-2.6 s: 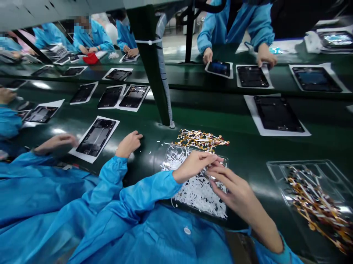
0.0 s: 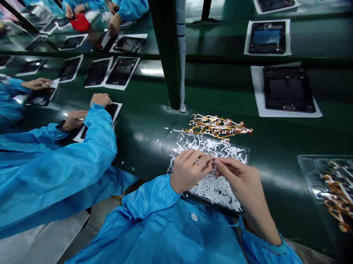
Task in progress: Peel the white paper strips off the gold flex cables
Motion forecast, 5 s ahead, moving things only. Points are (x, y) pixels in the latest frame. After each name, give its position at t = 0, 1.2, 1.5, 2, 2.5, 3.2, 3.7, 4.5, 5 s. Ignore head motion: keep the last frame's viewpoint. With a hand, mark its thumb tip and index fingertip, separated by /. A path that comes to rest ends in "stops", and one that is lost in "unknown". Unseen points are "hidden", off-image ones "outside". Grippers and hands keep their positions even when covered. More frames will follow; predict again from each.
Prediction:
gold flex cable: (214, 166) (214, 165) (217, 169) (259, 174) (222, 160) (215, 157) (215, 156) (210, 155) (210, 153)
left hand: (209, 160)/(210, 160) (196, 147)/(201, 143) (218, 168)/(220, 168) (201, 160)/(197, 165) (222, 165)/(222, 164) (219, 160)/(212, 162) (220, 159)/(217, 162) (212, 159)/(212, 160) (212, 156)/(213, 162)
right hand: (215, 162)/(212, 162) (214, 170)/(214, 172) (219, 174)/(215, 172) (267, 182)/(255, 176) (232, 169)/(221, 147) (221, 163)/(219, 165) (221, 165)/(219, 159) (213, 161)/(214, 159) (215, 163)/(214, 155)

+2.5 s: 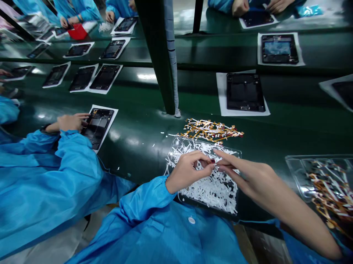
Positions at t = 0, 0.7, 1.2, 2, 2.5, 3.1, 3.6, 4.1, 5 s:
gold flex cable: (214, 162) (209, 160) (208, 158) (203, 158) (203, 156) (205, 160) (205, 161) (207, 160) (208, 163)
left hand: (215, 167)/(214, 166) (212, 163)/(206, 165) (212, 162)/(210, 165) (205, 161)/(206, 163) (205, 159)/(206, 164) (203, 162)/(207, 163) (206, 164)/(207, 167) (209, 162)/(207, 166) (205, 165)/(206, 166)
right hand: (224, 171)/(213, 150) (214, 166)/(212, 168) (214, 168)/(211, 161) (207, 164)/(207, 162) (208, 165)/(207, 158) (210, 161)/(210, 164) (212, 168)/(207, 161) (212, 166)/(208, 164) (213, 164)/(210, 165)

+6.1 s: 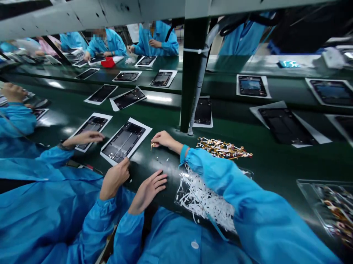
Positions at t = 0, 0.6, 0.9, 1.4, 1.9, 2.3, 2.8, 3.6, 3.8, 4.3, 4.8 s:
gold flex cable: hidden hidden hidden (252, 139) (241, 172) (231, 174) (228, 175) (229, 183) (231, 189) (231, 186) (234, 183)
right hand: (144, 142)/(146, 139) (211, 140)/(211, 138) (213, 140)/(213, 136) (255, 139)/(250, 134) (246, 175)/(240, 173) (237, 181)/(228, 175) (234, 182)/(228, 180) (232, 184)/(227, 184) (232, 184)/(230, 185) (233, 182)/(229, 184) (240, 188)/(236, 189)

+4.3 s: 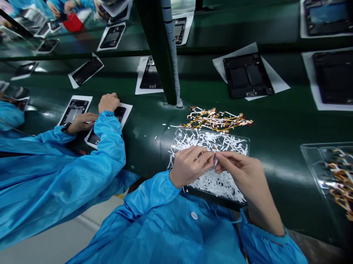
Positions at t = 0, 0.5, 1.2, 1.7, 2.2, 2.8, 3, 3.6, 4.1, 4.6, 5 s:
gold flex cable: (215, 160) (219, 156) (217, 159) (264, 163) (225, 161) (214, 155) (214, 153) (214, 153) (215, 150) (212, 148) (213, 152)
left hand: (211, 157)/(212, 156) (214, 153)/(218, 154) (215, 159)/(217, 158) (203, 151)/(198, 154) (219, 162)/(220, 163) (213, 156)/(214, 156) (213, 157)/(214, 155) (214, 155)/(212, 157) (213, 151)/(213, 153) (211, 149)/(213, 158) (210, 154)/(212, 160)
right hand: (217, 156)/(214, 158) (224, 162)/(221, 162) (219, 163)/(215, 162) (266, 170)/(253, 160) (219, 168)/(210, 139) (220, 159)/(215, 144) (223, 158)/(218, 147) (219, 155)/(220, 158) (222, 158)/(221, 153) (217, 157)/(214, 150) (221, 155)/(220, 156)

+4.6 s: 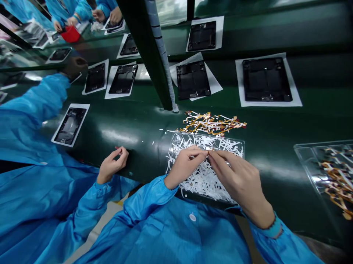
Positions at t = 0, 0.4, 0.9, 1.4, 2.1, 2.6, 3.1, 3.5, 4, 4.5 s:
gold flex cable: (208, 153) (209, 156) (174, 162) (127, 142) hidden hidden hidden hidden hidden hidden
gold flex cable: hidden hidden hidden hidden (207, 126) (223, 130) (221, 148) (215, 151) (213, 156) (213, 156)
left hand: (207, 153)/(210, 162) (206, 158)/(209, 164) (175, 163)/(176, 161) (133, 169)/(143, 163) (199, 124)/(201, 125) (220, 133)/(221, 127) (218, 147)/(219, 143) (209, 148)/(212, 149) (204, 150)/(210, 147) (209, 153)/(211, 151)
right hand: (213, 161)/(210, 154) (217, 158)/(216, 160) (177, 163)/(174, 164) (125, 130)/(129, 126) (210, 127)/(211, 130) (225, 134)/(225, 134) (224, 150)/(222, 148) (220, 155)/(217, 155) (215, 157)/(213, 157) (214, 155)/(210, 155)

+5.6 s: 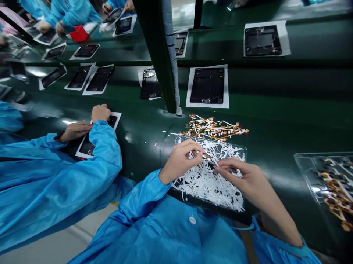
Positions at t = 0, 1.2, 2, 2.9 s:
gold flex cable: (210, 159) (235, 171) (219, 162) (214, 153)
left hand: (201, 153)/(205, 156) (222, 170)/(227, 162) (216, 164)/(216, 163) (216, 156)/(218, 158)
right hand: (216, 169)/(214, 167) (245, 175)/(237, 148) (225, 164)/(223, 164) (218, 163)/(214, 155)

